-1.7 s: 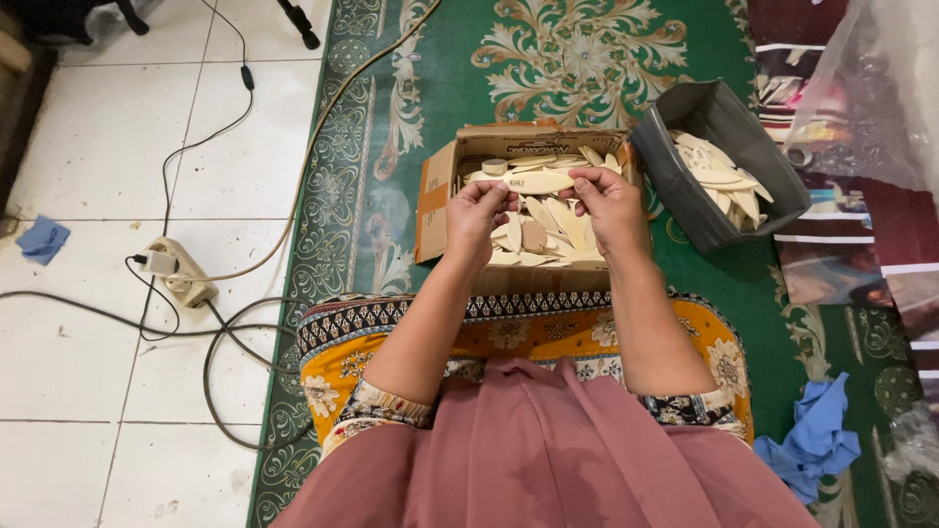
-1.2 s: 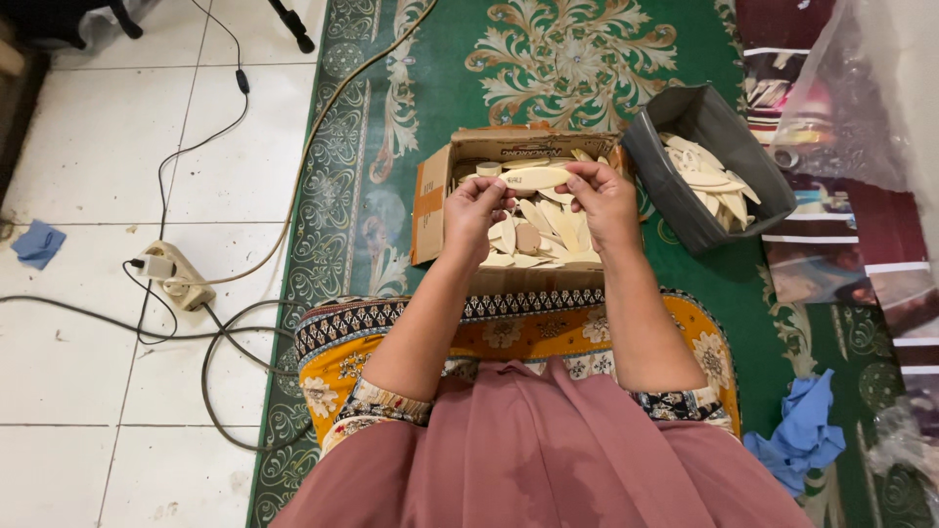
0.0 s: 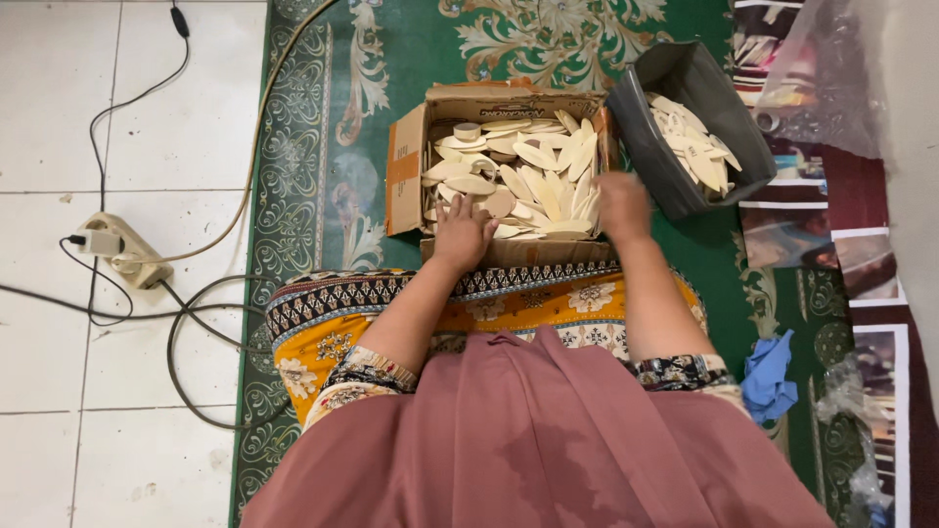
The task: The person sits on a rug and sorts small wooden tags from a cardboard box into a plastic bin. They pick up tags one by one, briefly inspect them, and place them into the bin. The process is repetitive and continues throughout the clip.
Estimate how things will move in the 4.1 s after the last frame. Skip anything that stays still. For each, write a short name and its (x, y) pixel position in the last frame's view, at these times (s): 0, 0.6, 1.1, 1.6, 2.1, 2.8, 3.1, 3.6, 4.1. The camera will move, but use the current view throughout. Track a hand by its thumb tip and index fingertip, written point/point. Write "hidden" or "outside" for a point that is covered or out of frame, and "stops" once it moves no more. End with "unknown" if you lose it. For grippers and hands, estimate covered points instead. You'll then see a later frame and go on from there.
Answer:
oval wooden tag: hidden hidden (541, 202) (508, 205) (507, 177) (516, 165) (517, 164) (521, 166) (664, 142)
left hand: (499, 224)/(488, 218) (495, 219)/(492, 216) (493, 223)/(492, 218) (492, 221)/(496, 206) (477, 182)/(482, 167) (483, 172)/(486, 155) (486, 170)/(488, 153) (488, 169)/(490, 152) (478, 189)/(485, 181)
right hand: (612, 186)/(602, 176) (596, 220)/(587, 207) (544, 205)/(547, 194) (521, 209)/(521, 203) (535, 177)/(536, 165) (555, 163)/(553, 152) (556, 163)/(554, 152) (554, 165)/(554, 151) (676, 161)/(691, 149)

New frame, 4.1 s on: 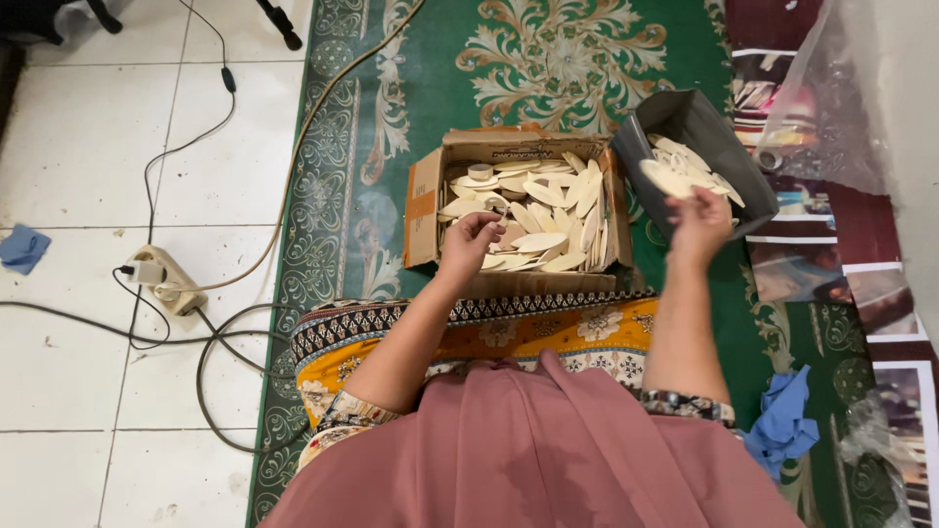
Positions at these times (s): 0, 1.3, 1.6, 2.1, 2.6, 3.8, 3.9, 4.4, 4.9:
oval wooden tag: (538, 242) (542, 243) (540, 244) (520, 248) (513, 237) (528, 227) (527, 229) (704, 200) (708, 206)
left hand: (493, 224)/(500, 217) (491, 241)/(499, 235) (505, 244)/(512, 236) (517, 242)/(520, 219) (500, 232)/(491, 213) (501, 238)/(502, 218) (500, 239)/(502, 219) (485, 241)/(492, 230) (481, 244)/(490, 234)
right hand: (682, 198)/(695, 186) (561, 253)/(550, 245) (557, 242)/(547, 231) (530, 242)/(535, 216) (528, 258)/(530, 232) (556, 226)/(556, 214) (556, 226)/(556, 215) (699, 205)/(719, 199) (702, 213)/(737, 194)

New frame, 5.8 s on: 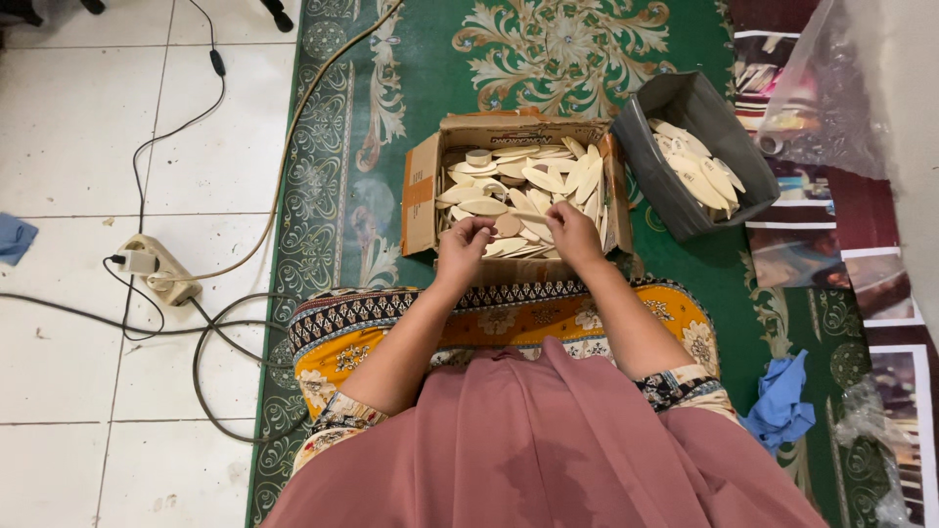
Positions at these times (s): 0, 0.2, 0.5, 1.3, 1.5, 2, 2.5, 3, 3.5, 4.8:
oval wooden tag: (531, 219) (517, 213) (515, 212) (526, 194) (527, 194) (527, 196) (680, 165) (705, 180) hidden hidden
left hand: (485, 231)/(494, 221) (485, 228)/(488, 210) (487, 220)/(488, 201) (496, 204)/(494, 189) (497, 204)/(493, 189) (497, 205)/(493, 189) (476, 213)/(480, 202) (477, 218)/(481, 207) (471, 221)/(476, 211) (497, 229)/(497, 211)
right hand: (543, 223)/(544, 218) (538, 215)/(534, 212) (536, 213)/(530, 204) (563, 194)/(554, 179) (564, 194)/(556, 178) (562, 195)/(554, 179) (692, 192)/(708, 179) (712, 194)/(746, 178) (679, 162)/(706, 140) (533, 198)/(535, 176)

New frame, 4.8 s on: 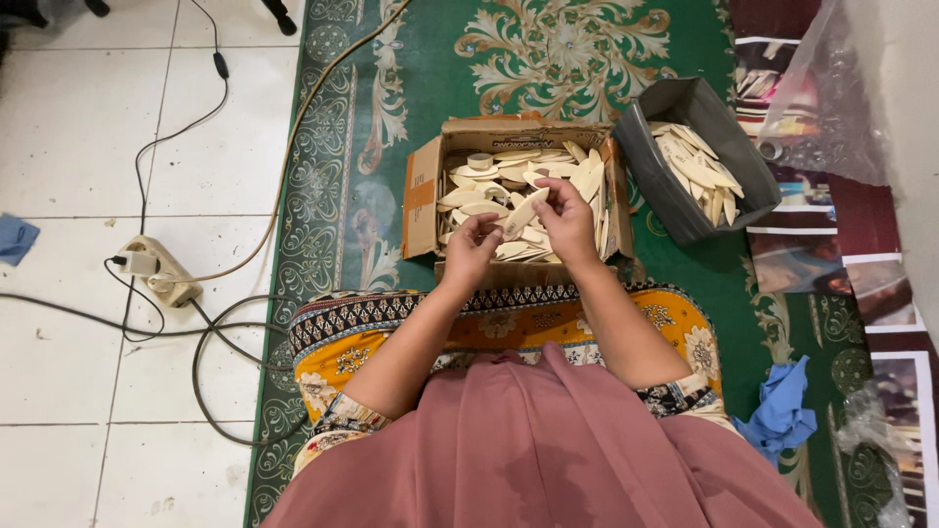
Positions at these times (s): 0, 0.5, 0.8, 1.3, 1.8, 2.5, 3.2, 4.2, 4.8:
oval wooden tag: (524, 214) (530, 200) (534, 200) (537, 200) (734, 180) (712, 190) hidden hidden hidden
oval wooden tag: hidden hidden hidden hidden hidden hidden (544, 220) (532, 191) (641, 178)
left hand: (499, 234)/(499, 216) (495, 208)/(493, 198) (497, 204)/(497, 196) (500, 204)/(501, 196) (551, 247)/(557, 249) (579, 238)/(572, 233) (535, 228)/(529, 221) (499, 196)/(497, 184) (520, 219)/(522, 211)
right hand: (535, 204)/(537, 181) (564, 192)/(564, 177) (571, 191)/(569, 177) (571, 195)/(571, 183) (735, 195)/(757, 192) (699, 211)/(699, 203) (562, 217)/(556, 207) (568, 187)/(562, 176) (662, 194)/(666, 181)

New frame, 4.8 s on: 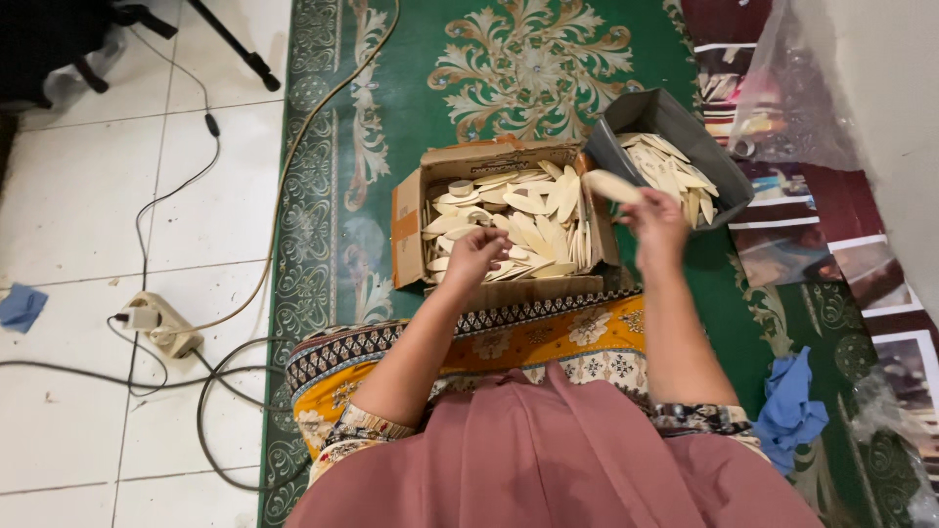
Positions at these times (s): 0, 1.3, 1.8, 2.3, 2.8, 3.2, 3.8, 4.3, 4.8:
oval wooden tag: hidden (564, 220) (528, 222) (515, 216) (533, 209) (678, 194) (683, 197) hidden hidden
left hand: (502, 239)/(504, 231) (555, 235)/(552, 232) (504, 231)/(505, 221) (480, 225)/(481, 213) (480, 231)/(483, 221) (512, 258)/(513, 255) (563, 238)/(560, 232) (541, 235)/(539, 226) (517, 246)/(518, 236)
right hand: (637, 200)/(640, 189) (638, 214)/(643, 193) (551, 222)/(546, 202) (545, 215)/(538, 198) (562, 210)/(560, 193) (688, 206)/(700, 195) (681, 216)/(686, 202) (667, 214)/(668, 199) (563, 221)/(559, 208)

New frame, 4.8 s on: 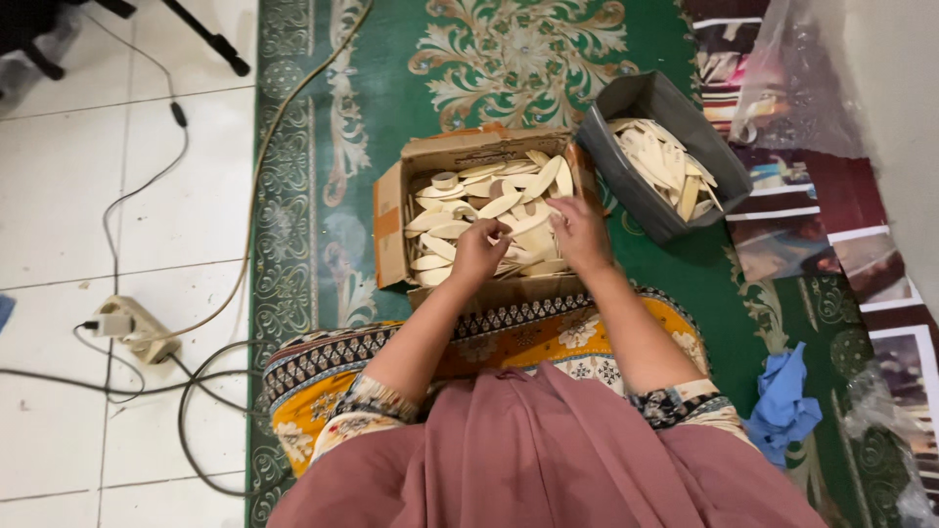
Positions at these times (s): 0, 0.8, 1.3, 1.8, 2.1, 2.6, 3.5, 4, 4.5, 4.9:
oval wooden tag: (527, 224) (489, 225) (487, 223) (661, 169) (695, 179) (678, 183) hidden hidden hidden hidden
oval wooden tag: hidden hidden hidden hidden hidden hidden (563, 187) (524, 206) (486, 215) (482, 214)
left hand: (507, 240)/(508, 229) (467, 238)/(461, 220) (465, 235)/(456, 217) (505, 238)/(508, 228) (548, 232)/(551, 231) (558, 213)/(569, 200) (553, 210)/(557, 203) (500, 203)/(510, 204) (463, 226)/(465, 205) (450, 221)/(449, 208)
right hand: (556, 213)/(551, 199) (516, 214)/(511, 206) (518, 210)/(510, 203) (672, 181)/(684, 166) (704, 195)/(721, 182) (684, 195)/(708, 176) (639, 213)/(662, 183) (543, 208)/(537, 193) (512, 223)/(509, 204) (508, 222)/(508, 200)

